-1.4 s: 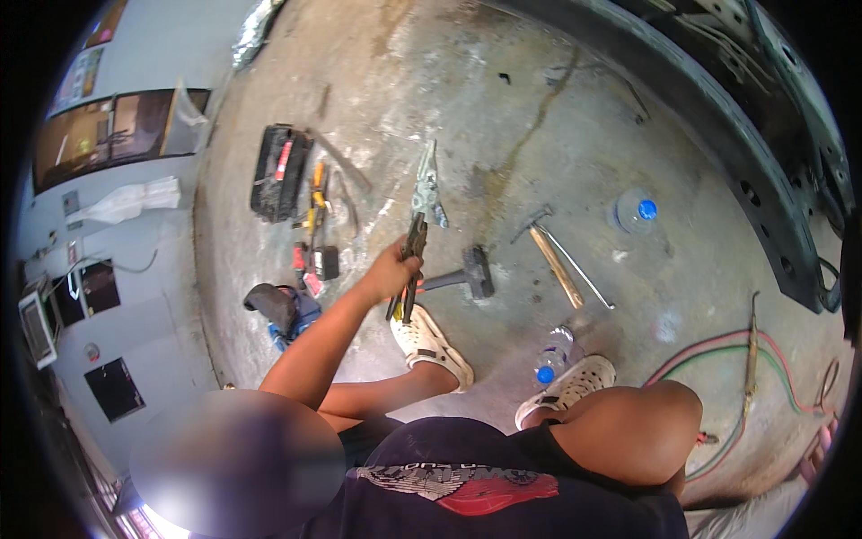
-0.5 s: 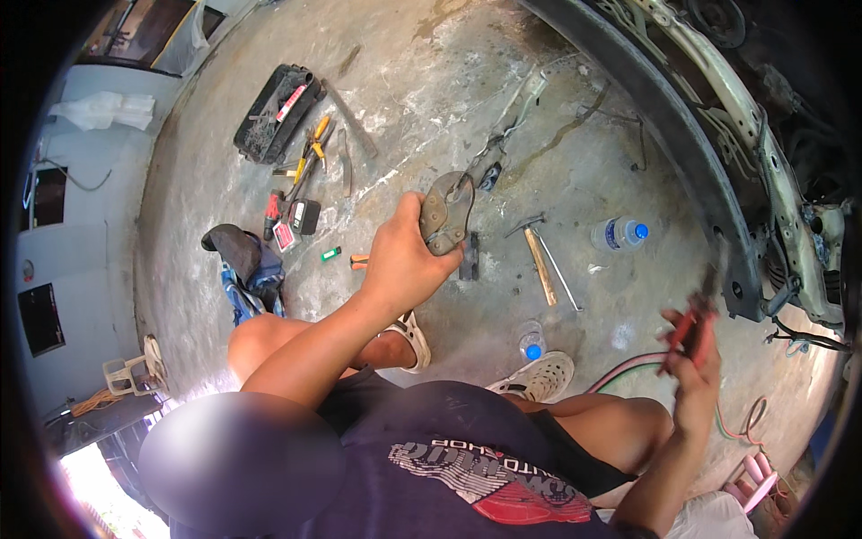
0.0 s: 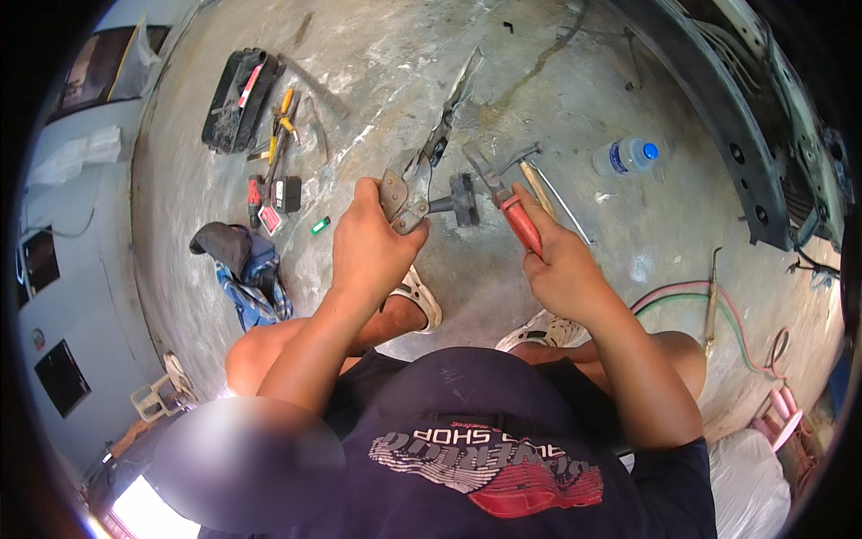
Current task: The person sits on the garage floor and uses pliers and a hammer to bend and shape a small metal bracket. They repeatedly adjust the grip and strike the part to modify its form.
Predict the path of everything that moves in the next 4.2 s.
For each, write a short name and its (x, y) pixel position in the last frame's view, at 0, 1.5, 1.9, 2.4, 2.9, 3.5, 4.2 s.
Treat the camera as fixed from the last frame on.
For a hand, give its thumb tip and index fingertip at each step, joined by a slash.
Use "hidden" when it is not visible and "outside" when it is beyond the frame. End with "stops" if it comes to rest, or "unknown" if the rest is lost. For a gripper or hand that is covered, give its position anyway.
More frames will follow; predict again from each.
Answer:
metal locking pliers: (404, 199) (430, 222) (429, 197) (432, 209) (418, 252) (402, 203) (423, 227)
small metal bracket: (450, 108) (481, 135) (471, 117) (459, 108) (455, 125) (432, 70) (456, 101)
red-handled pliers: (506, 199) (512, 187) (498, 171) (506, 162) (511, 177) (534, 174) (519, 159)
left hand: (421, 222)/(382, 197) (430, 253)/(422, 215) (427, 226)/(407, 174) (459, 226)/(452, 219) (434, 297)/(431, 285) (433, 230)/(430, 226) (458, 263)/(448, 253)
right hand: (537, 257)/(521, 188) (535, 223)/(540, 203) (516, 218)/(534, 196) (536, 203)/(549, 182) (552, 209)/(551, 173) (563, 232)/(561, 179) (559, 201)/(565, 183)

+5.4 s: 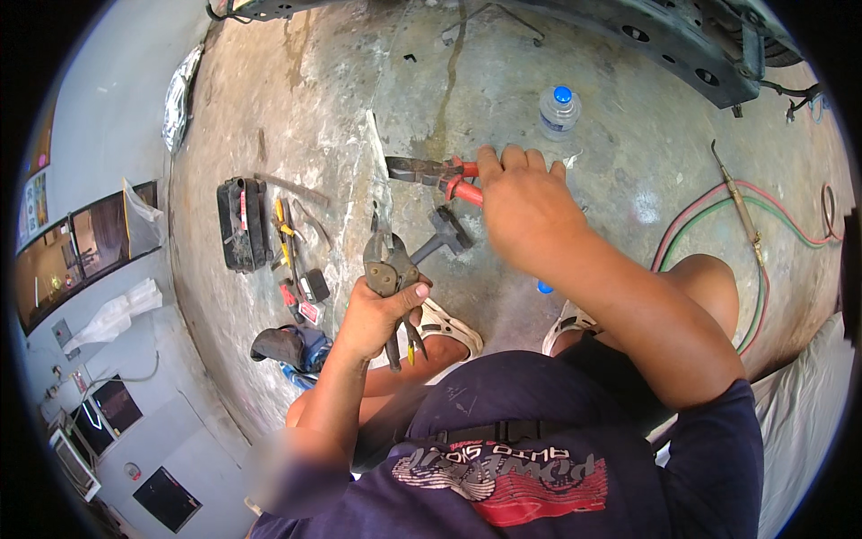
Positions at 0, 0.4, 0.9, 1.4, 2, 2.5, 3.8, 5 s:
metal locking pliers: (391, 280) (387, 284) (372, 308) (376, 287) (365, 291) (380, 286) (390, 293) (391, 232)
small metal bracket: (379, 168) (380, 176) (347, 205) (366, 175) (352, 173) (375, 178) (396, 179) (374, 179)
red-handled pliers: (444, 175) (448, 190) (427, 196) (435, 195) (413, 208) (437, 201) (453, 198) (498, 202)
left hand: (428, 290)/(424, 288) (426, 304)/(420, 298) (395, 335)/(402, 326) (409, 307)/(408, 297) (400, 313)/(399, 307) (421, 303)/(412, 299) (426, 321)/(420, 311) (403, 223)/(390, 213)
right hand: (492, 198)/(493, 160) (511, 221)/(488, 183) (486, 218)/(478, 196) (478, 222)/(448, 181) (449, 261)/(405, 206) (485, 238)/(452, 176) (496, 226)/(465, 176) (530, 213)/(528, 195)

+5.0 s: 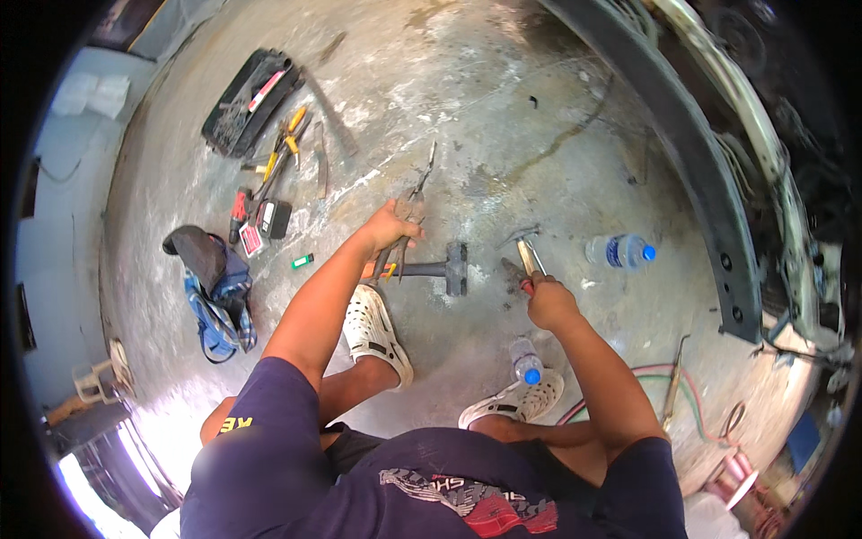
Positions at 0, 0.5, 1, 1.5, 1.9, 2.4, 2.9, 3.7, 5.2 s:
metal locking pliers: (400, 232) (391, 214) (386, 193) (389, 188) (391, 186) (391, 183) (392, 182) (388, 192) (398, 198)
red-handled pliers: (521, 279) (499, 287) stops
wooden-handled hammer: (527, 255) (527, 255) (514, 253) (505, 240) (421, 165) (406, 167) (422, 134) (402, 129) (411, 121)
left hand: (422, 234)/(410, 213) (392, 226)/(380, 207) (372, 214)/(375, 207) (372, 207)/(376, 200) (371, 208)/(376, 201) (372, 207)/(377, 202) (369, 211)/(377, 206) (367, 219)/(376, 218) (382, 226)/(387, 223)
right hand: (531, 302)/(536, 285) (554, 292)/(566, 280) (530, 295)/(543, 276) (532, 265)/(538, 256) (456, 195)/(459, 178) (450, 178)/(456, 169) (448, 162)/(456, 155) (439, 165)/(447, 163) (448, 161)/(450, 141)

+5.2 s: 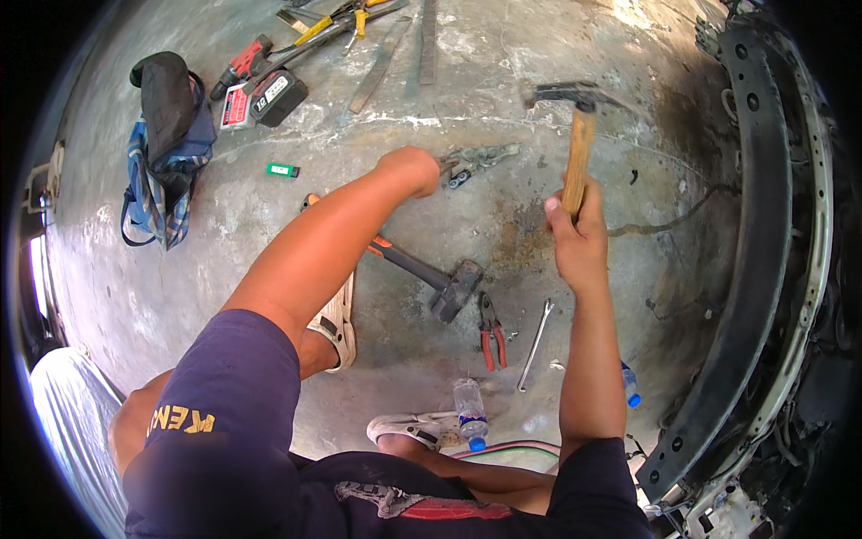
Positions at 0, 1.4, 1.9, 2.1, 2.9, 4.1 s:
metal locking pliers: (443, 166) (448, 175) (455, 178) (444, 176) (456, 183) (430, 217)
wooden-handled hammer: (579, 148) (542, 188) (523, 186) (545, 165) (532, 168) (520, 192)
left hand: (406, 186)/(411, 183) (428, 195)/(424, 185) (431, 202)/(426, 195) (420, 204)/(419, 197) (434, 207)/(429, 213) (459, 203)/(434, 223)
right hand: (552, 201)/(568, 179) (518, 244)/(551, 208) (511, 238)/(528, 192) (517, 235)/(539, 190) (527, 228)/(542, 182) (516, 226)/(525, 229)

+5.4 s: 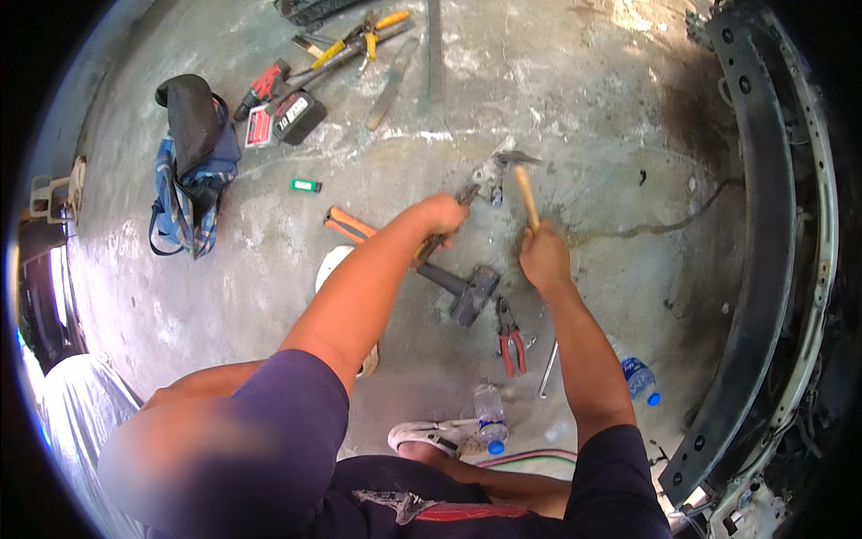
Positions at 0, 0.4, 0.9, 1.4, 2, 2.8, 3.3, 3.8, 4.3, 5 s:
metal locking pliers: (444, 224) (447, 222) (436, 218) (446, 220) (439, 215) (426, 214) (463, 209) (469, 210) (480, 214) (478, 221)
small metal bracket: (489, 171) (491, 167) (478, 171) (490, 174) (503, 176) (497, 170) (520, 189) (522, 188) (533, 193) (531, 207)
wooden-handled hammer: (525, 194) (533, 192) (529, 150) (525, 182) (577, 265) (577, 265) (577, 265) (584, 260) (631, 229) (618, 242)
sledgehammer with orange and black handle: (443, 279) (443, 279) (443, 279) (443, 279) (443, 279) (494, 210) (490, 208) (462, 209) stops
left hand: (472, 209)/(453, 229) (473, 206)/(455, 227) (461, 208)/(440, 230) (467, 211)/(447, 230) (427, 234)/(415, 217) (419, 233)/(416, 220) (460, 225)/(446, 216) (464, 231)/(449, 225) (470, 233)/(461, 225) (469, 241)/(458, 231)
right hand: (527, 224)/(539, 224) (535, 227)/(546, 230) (527, 208)/(540, 207) (527, 221)/(540, 221) (517, 302)/(546, 279) (513, 208)/(536, 182) (508, 211)/(533, 189) (565, 276)/(593, 274) (621, 271)/(615, 255) (594, 276)/(592, 264)

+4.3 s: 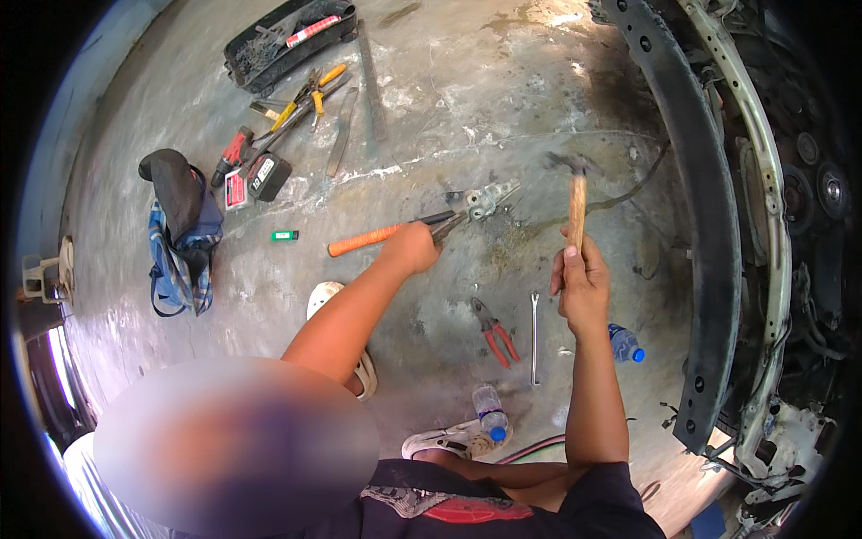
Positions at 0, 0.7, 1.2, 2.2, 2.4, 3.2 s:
metal locking pliers: (443, 229) (442, 235) (410, 213) (420, 278) (431, 274) (447, 251)
small metal bracket: (486, 201) (487, 213) (446, 179) (444, 230) (461, 220) (480, 210)
wooden-handled hammer: (576, 209) (562, 221) (483, 174) (498, 201) (502, 200) (543, 272)
sledgehammer with orange and black handle: (423, 222) (423, 222) (448, 198) (447, 246) (429, 260) (439, 247)
left hand: (438, 248)/(429, 242) (438, 254)/(427, 249) (428, 235)/(414, 237) (429, 290)/(410, 269) (437, 285)/(427, 268) (445, 270)/(435, 267)
right hand: (569, 245)/(562, 233) (537, 252)/(537, 244) (476, 204)/(479, 206) (482, 224)/(482, 221) (489, 227)/(489, 228) (519, 286)/(527, 280)

